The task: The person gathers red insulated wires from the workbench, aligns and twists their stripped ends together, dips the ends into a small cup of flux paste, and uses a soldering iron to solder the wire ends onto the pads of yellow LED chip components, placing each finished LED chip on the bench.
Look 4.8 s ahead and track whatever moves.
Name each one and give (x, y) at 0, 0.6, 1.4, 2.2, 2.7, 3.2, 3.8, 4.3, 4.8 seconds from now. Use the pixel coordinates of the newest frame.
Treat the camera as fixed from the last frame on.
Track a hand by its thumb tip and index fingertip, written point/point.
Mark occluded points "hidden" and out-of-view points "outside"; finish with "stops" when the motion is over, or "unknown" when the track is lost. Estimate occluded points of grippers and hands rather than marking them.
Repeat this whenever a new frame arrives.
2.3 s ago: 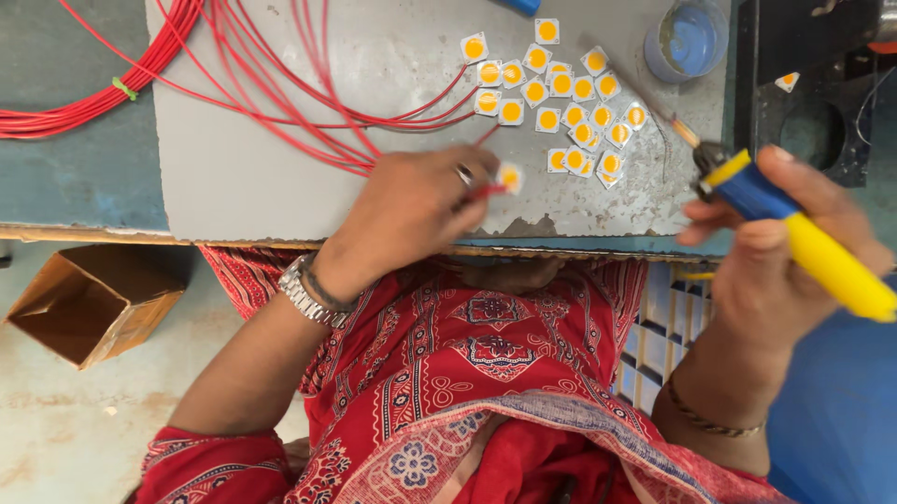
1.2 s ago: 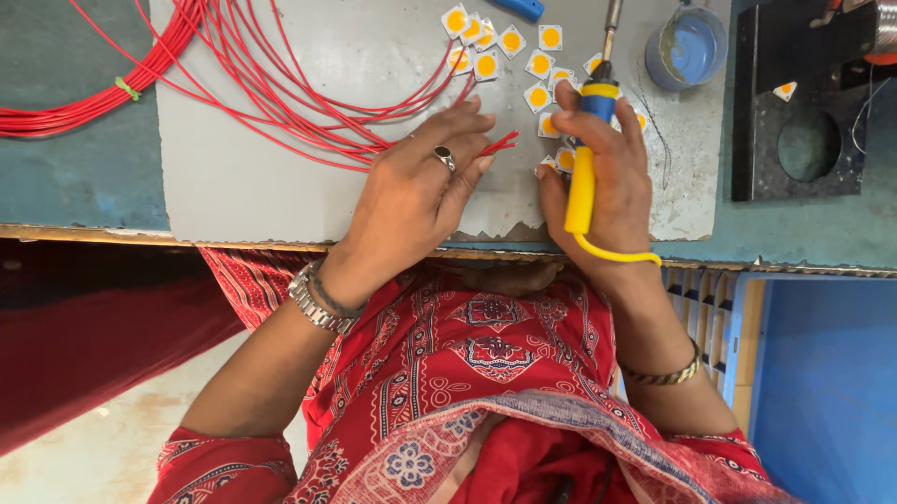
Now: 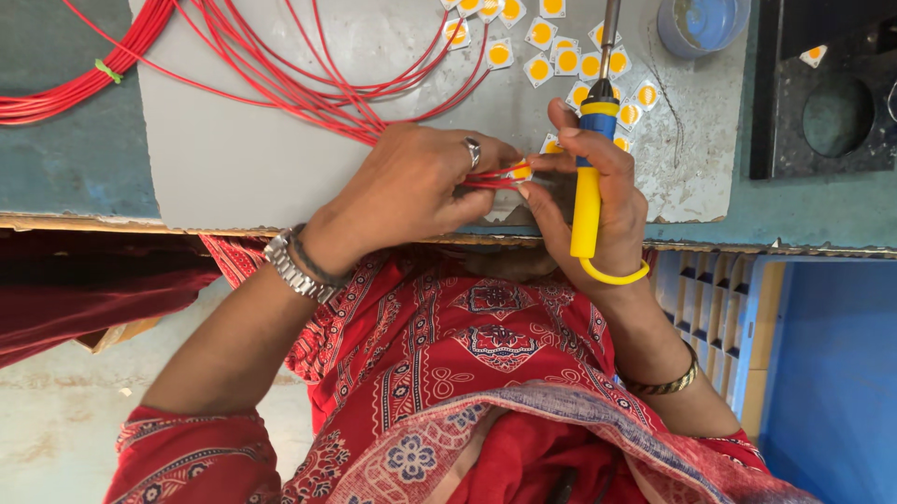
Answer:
yellow and blue soldering iron: (596, 140) (808, 202) (709, 226) (725, 229) (707, 228) (802, 175) (623, 125) (597, 84) (599, 122)
bunch of red wires: (357, 119) (356, 102) (358, 103) (359, 109) (362, 111) (353, 105) (311, 92) (325, 99) (345, 113)
yellow LED chip: (520, 171) (521, 163) (523, 160) (521, 166) (525, 162) (524, 163) (493, 61) (511, 65) (511, 65)
yellow LED chip: (552, 146) (552, 146) (552, 146) (552, 146) (552, 146) (552, 146) (552, 146) (548, 126) (533, 156)
left hand: (487, 196)/(503, 163) (482, 177)/(505, 156) (481, 179)/(504, 151) (483, 186)/(498, 159) (489, 183)/(496, 160) (487, 182)/(502, 157) (467, 99)/(456, 83) (493, 141)/(498, 118) (491, 181)/(491, 154)
right hand: (524, 184)/(568, 135) (827, 238)/(834, 183) (701, 216)/(707, 205) (715, 227)/(727, 216) (683, 217)/(700, 207) (823, 203)/(822, 150) (571, 152)/(590, 133) (543, 133)/(559, 90) (535, 168)/(570, 129)

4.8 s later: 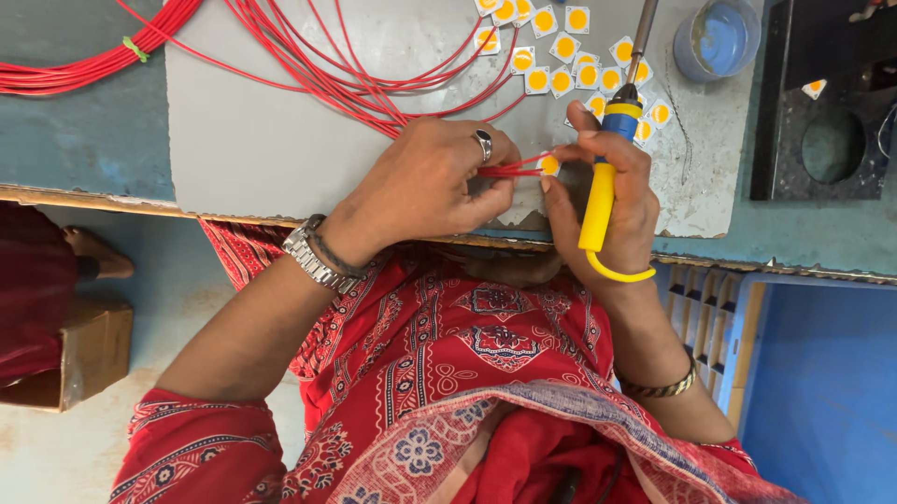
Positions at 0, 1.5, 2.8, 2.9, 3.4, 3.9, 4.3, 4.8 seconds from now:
yellow and blue soldering iron: (615, 137) (736, 233) (724, 215) (724, 215) (746, 219) (779, 148) (633, 112) (616, 103)
bunch of red wires: (371, 109) (387, 102) (388, 107) (388, 107) (390, 110) (382, 102) (343, 89) (358, 90)
yellow LED chip: (548, 165) (546, 162) (546, 164) (546, 165) (547, 168) (551, 141) (528, 28) (526, 31)
yellow LED chip: (582, 137) (582, 137) (582, 137) (582, 137) (582, 137) (582, 137) (562, 136) (549, 134)
left hand: (508, 186)/(510, 160) (508, 182)/(531, 151) (506, 183)/(533, 153) (507, 183)/(534, 153) (512, 186)/(537, 156) (512, 162)/(519, 138) (489, 70)/(479, 60) (507, 129)/(504, 107)
right hand: (548, 177)/(589, 141) (752, 228)/(754, 213) (718, 208)/(724, 204) (715, 209)/(724, 205) (745, 210)/(749, 203) (774, 166)/(784, 122) (607, 136)/(610, 120) (572, 153)/(589, 118)

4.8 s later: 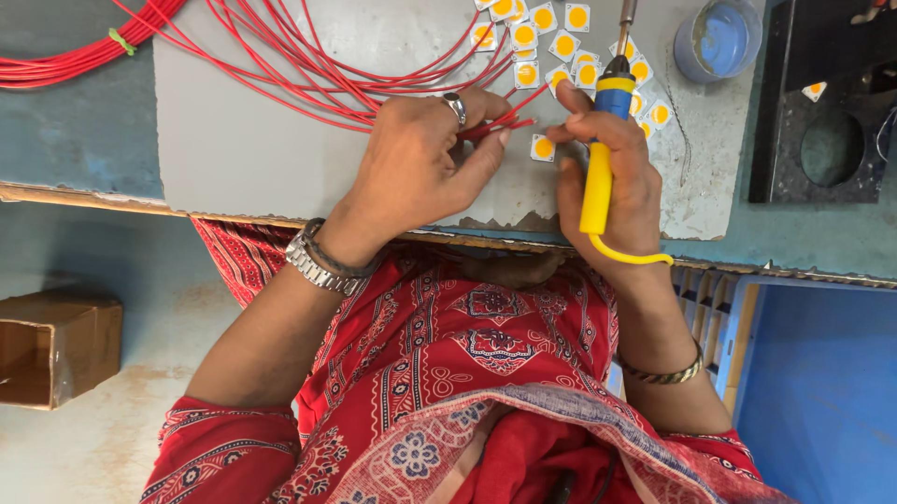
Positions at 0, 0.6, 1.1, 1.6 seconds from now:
yellow and blue soldering iron: (608, 115) (604, 124) (600, 138) (630, 168)
bunch of red wires: (357, 101) (370, 114) stops
yellow LED chip: (544, 147) (534, 161) (532, 172) (533, 171)
left hand: (503, 139)/(500, 117) (498, 176)/(500, 155) (498, 189)/(517, 160) (501, 183)/(510, 159)
right hand: (566, 162)/(582, 130) (534, 170)/(577, 131) (536, 182)/(576, 149) (588, 181)/(612, 150)

